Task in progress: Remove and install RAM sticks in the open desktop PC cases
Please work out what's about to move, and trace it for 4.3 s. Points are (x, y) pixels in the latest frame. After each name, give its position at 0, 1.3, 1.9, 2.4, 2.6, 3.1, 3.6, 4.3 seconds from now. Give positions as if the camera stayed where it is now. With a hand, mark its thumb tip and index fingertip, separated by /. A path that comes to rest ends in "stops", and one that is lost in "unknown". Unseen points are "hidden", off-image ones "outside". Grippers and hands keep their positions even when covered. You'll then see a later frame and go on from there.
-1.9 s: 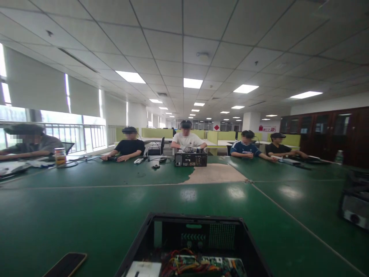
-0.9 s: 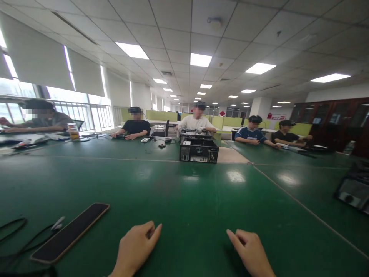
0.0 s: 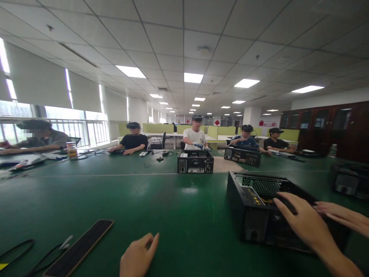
black open PC case with large blue fan: (280, 212) (204, 261) (215, 245) (210, 252) (211, 257) (212, 259) (208, 256) (208, 256)
left hand: (156, 236)/(153, 251) (200, 235)/(202, 236) (204, 247)/(211, 257) (205, 253)/(209, 264) (204, 230)/(201, 237) (200, 224)/(200, 227) (198, 227)/(198, 226) unknown
right hand: (276, 204)/(275, 196) (213, 226)/(204, 228) (212, 192)/(209, 195) (236, 208)/(231, 205) (237, 207)/(235, 208) (244, 212)/(239, 211) (245, 202)/(249, 203) (205, 246)/(202, 242)

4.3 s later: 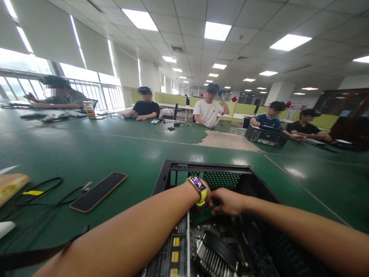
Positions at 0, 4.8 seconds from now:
right hand: (215, 215)/(212, 210) (256, 238)/(253, 230)

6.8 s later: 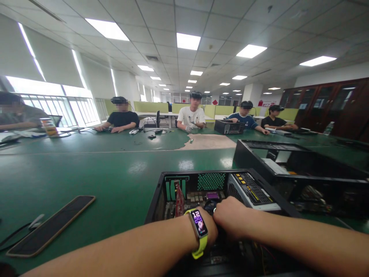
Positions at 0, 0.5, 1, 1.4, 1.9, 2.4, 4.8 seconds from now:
black open PC case with green-logo fan: (216, 223) (216, 223) (216, 223) (216, 223) (227, 232) (188, 173) (199, 116)
black open PC case with red card and blue motherboard: (300, 177) (300, 177) (300, 177) (300, 177) (300, 177) (300, 177) (240, 216)
left hand: (204, 257)/(207, 244) (204, 255)/(208, 245) (205, 252)/(210, 242) (200, 254)/(208, 239) outside/(185, 273) (174, 209)/(177, 189) (192, 208)/(196, 193)

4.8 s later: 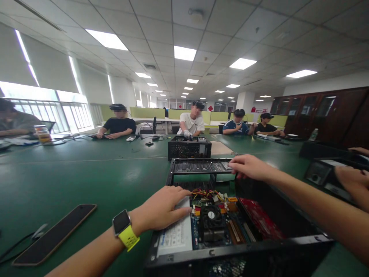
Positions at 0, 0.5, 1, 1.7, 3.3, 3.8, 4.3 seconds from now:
black open PC case with silver rear ports: (332, 177) (332, 177) (332, 177) (332, 177) (332, 177) (332, 177) (262, 192)
black open PC case with red card and blue motherboard: (231, 215) (221, 210) (223, 217) (223, 217) (207, 180) (188, 134) (188, 134)
green RAM stick: hidden hidden hidden hidden hidden (170, 160) (197, 147)
left hand: (191, 209)/(194, 197) (199, 209)/(199, 201) (204, 204)/(206, 203) (205, 182)/(203, 183) (166, 188)/(172, 181) (169, 163)/(172, 158) (197, 153)/(199, 155)

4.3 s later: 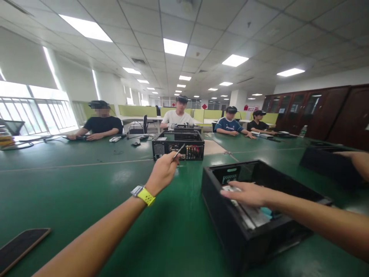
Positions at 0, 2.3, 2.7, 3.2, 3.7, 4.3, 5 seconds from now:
black open PC case with silver rear ports: (259, 212) (160, 153) stops
green RAM stick: (179, 152) (190, 246) (181, 255) (179, 256) (176, 254) (180, 257) (179, 251)
left hand: (179, 159)/(182, 161) (181, 258)/(177, 268) (168, 265)/(165, 254) (163, 259)/(157, 267) (162, 257)/(157, 260) (164, 256)/(153, 266) (164, 256)/(159, 261)

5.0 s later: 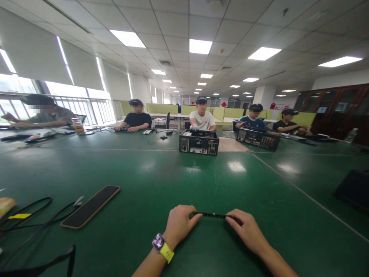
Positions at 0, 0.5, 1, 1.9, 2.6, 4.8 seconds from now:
black open PC case with large blue fan: (353, 191) (353, 191) (311, 220) (213, 226) stops
green RAM stick: (211, 215) (207, 207) (210, 202) (212, 171) (206, 182) hidden
left hand: (201, 215)/(196, 218) (202, 215)/(197, 219) (200, 212)/(194, 218) (207, 182)/(198, 186) (197, 194)/(189, 198) (193, 225)/(196, 219)
right hand: (227, 218)/(225, 222) (237, 214)/(236, 201) (286, 208)/(288, 192) (221, 165)/(219, 167) (214, 176)/(216, 178) (226, 160)/(233, 170)

